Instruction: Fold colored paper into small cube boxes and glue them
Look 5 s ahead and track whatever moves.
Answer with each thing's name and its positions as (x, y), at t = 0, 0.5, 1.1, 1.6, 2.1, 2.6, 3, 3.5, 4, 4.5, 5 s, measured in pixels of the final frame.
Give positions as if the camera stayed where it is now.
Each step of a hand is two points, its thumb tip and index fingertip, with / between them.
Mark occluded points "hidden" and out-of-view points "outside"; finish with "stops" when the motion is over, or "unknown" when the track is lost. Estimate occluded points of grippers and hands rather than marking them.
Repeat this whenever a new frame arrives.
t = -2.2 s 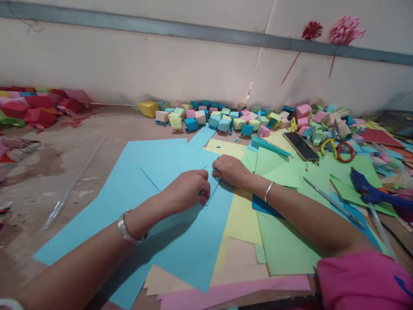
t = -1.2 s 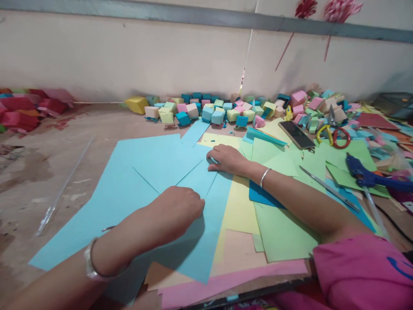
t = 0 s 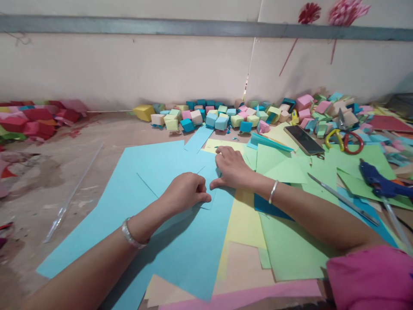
light blue folded paper piece: (208, 185) (207, 184) (207, 184) (202, 172) (200, 175) (199, 177) (199, 177) (205, 183) (207, 182) (213, 183) (206, 175)
left hand: (209, 197)/(201, 198) (209, 198)/(193, 199) (210, 198)/(193, 199) (210, 171)/(209, 163) (196, 165)/(201, 159) (199, 170)/(199, 161) (203, 171)/(204, 162) (196, 178)/(203, 176) (195, 179)/(203, 179) (199, 181)/(208, 179) (190, 172)/(198, 167)
right hand: (212, 182)/(218, 161) (213, 166)/(219, 151) (217, 169)/(207, 162) (216, 160)/(215, 159) (214, 167)/(206, 154) (210, 173)/(212, 169) (213, 169)/(203, 160) (218, 164)/(213, 157) (221, 169)/(217, 170) (221, 166)/(221, 172) (218, 167)/(217, 171)

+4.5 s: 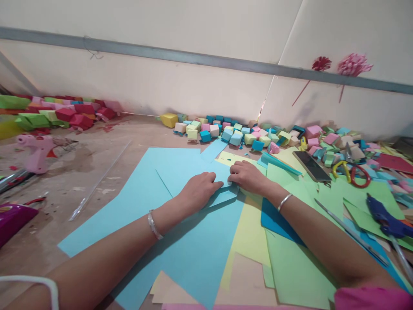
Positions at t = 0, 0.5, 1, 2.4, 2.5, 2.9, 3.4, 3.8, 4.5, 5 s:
light blue folded paper piece: (223, 191) (219, 183) (220, 183) (219, 186) (218, 186) (216, 186) (219, 186) (219, 183) (224, 186) (212, 186)
left hand: (212, 187)/(219, 187) (206, 177)/(213, 174) (202, 182)/(208, 185) (206, 181)/(205, 186) (201, 181)/(199, 186) (188, 185)/(186, 191) (209, 178)/(209, 179) (206, 183)/(211, 186) (199, 191)/(209, 189) (187, 184)/(192, 191)
right hand: (233, 177)/(232, 182) (230, 178)/(229, 181) (230, 177)/(230, 181) (231, 177)/(230, 180) (230, 176)/(230, 180) (233, 175)/(233, 179) (234, 181)/(224, 172) (228, 181)/(230, 184) (244, 179)/(242, 185) (226, 184)/(228, 189)

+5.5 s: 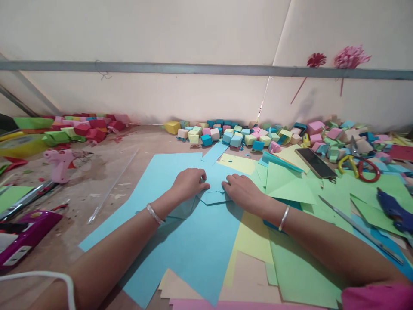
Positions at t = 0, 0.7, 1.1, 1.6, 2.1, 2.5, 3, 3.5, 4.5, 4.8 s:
light blue folded paper piece: (214, 191) (210, 190) (221, 193) (217, 207) (219, 186) (218, 198) (221, 192) (223, 196) (226, 202) (225, 202)
left hand: (209, 183)/(205, 182) (190, 172)/(189, 175) (212, 195)/(213, 197) (214, 189)/(223, 174) (210, 185)/(212, 167) (210, 181)/(215, 179) (212, 190)/(215, 189) (211, 194)/(219, 196) (207, 205)/(213, 205) (208, 205)/(213, 205)
right hand: (231, 188)/(228, 189) (230, 190)/(225, 189) (230, 186)/(231, 186) (229, 190)/(227, 192) (231, 186)/(231, 190) (234, 201)/(233, 206) (234, 186)/(230, 182) (231, 184)/(231, 189) (248, 195)/(236, 183) (245, 192)/(231, 181)

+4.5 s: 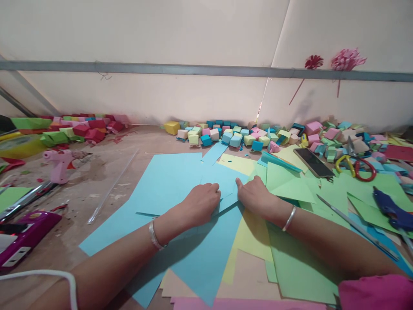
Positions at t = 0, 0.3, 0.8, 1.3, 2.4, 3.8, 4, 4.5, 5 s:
light blue folded paper piece: (226, 201) (225, 202) (224, 197) (221, 196) (223, 195) (219, 186) (228, 193) (234, 207) (227, 206)
left hand: (207, 205)/(213, 205) (207, 205)/(213, 205) (211, 194)/(218, 193) (200, 209)/(202, 214) (216, 195)/(213, 194) (216, 181)/(216, 175) (225, 186)/(226, 183) (235, 198)/(232, 193) (231, 195)/(227, 190)
right hand: (247, 195)/(235, 184) (244, 192)/(230, 182) (236, 186)/(232, 186) (242, 187)/(232, 184) (241, 188)/(233, 178) (233, 184)/(222, 181) (237, 194)/(240, 173) (242, 199)/(244, 195) (237, 198)/(233, 198)

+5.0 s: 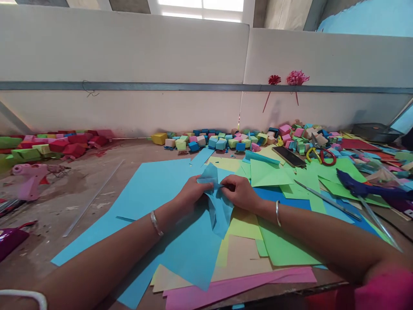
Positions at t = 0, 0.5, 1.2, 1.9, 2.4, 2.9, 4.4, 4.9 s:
light blue folded paper piece: (216, 198) (221, 199) (223, 191) (227, 192) (224, 198) (223, 199) (227, 203) (227, 205)
left hand: (219, 185)/(215, 183) (219, 191)/(221, 190) (224, 185)/(216, 179) (224, 187)/(221, 179) (221, 186)/(220, 184) (220, 185)/(218, 180) (219, 189)/(218, 185) (220, 190)/(221, 190)
right hand: (225, 189)/(221, 190) (224, 190)/(223, 187) (231, 181)/(231, 182) (229, 180)/(234, 182) (225, 187)/(226, 187) (224, 187)/(221, 186) (223, 189)/(223, 184) (221, 193)/(229, 184)

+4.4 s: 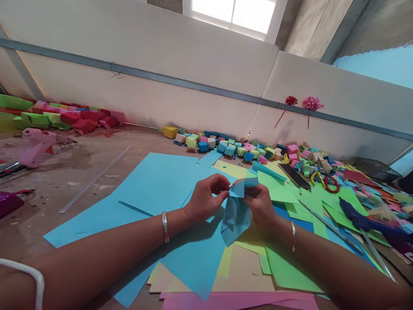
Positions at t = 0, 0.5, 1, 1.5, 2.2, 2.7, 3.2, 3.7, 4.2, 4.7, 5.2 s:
light blue folded paper piece: (237, 209) (237, 211) (239, 212) (240, 212) (237, 208) (237, 206) (237, 203) (231, 210) (235, 218) (235, 212) (228, 212)
left hand: (231, 193)/(230, 190) (231, 195)/(232, 195) (231, 198)/(231, 196) (228, 197)/(229, 199) (228, 193)/(232, 184) (233, 195)/(231, 194) (235, 191)/(229, 194) (236, 193)/(235, 192) (238, 198)/(234, 196) (235, 194)/(232, 191) (233, 190)/(229, 190)
right hand: (235, 195)/(235, 189) (234, 198)/(241, 191) (231, 200)/(238, 185) (232, 196)/(235, 190) (235, 196)/(235, 180) (235, 192)/(238, 183) (238, 187)/(238, 170) (237, 192)/(238, 195) (238, 194)/(236, 193) stops

